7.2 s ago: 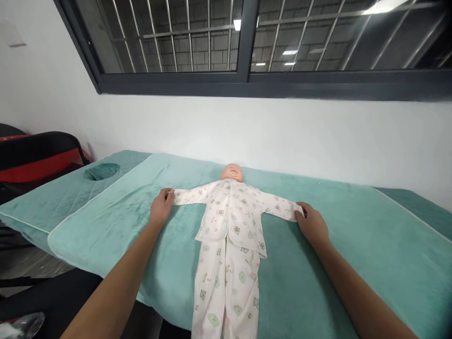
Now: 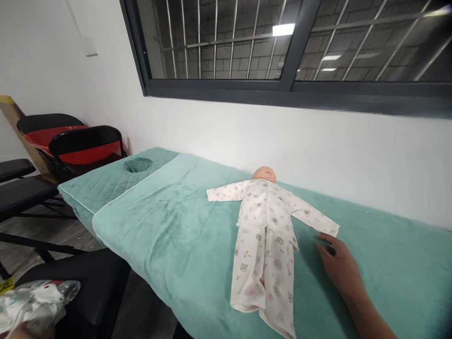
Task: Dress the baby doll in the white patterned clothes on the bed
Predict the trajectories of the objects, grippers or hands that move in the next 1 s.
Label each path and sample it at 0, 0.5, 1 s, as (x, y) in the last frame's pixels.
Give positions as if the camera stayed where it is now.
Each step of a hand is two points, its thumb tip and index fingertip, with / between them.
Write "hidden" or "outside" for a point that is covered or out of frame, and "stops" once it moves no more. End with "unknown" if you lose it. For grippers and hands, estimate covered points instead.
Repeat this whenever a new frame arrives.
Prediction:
right hand: (318, 243)/(317, 237) (321, 243)/(320, 236) (231, 249)/(246, 202)

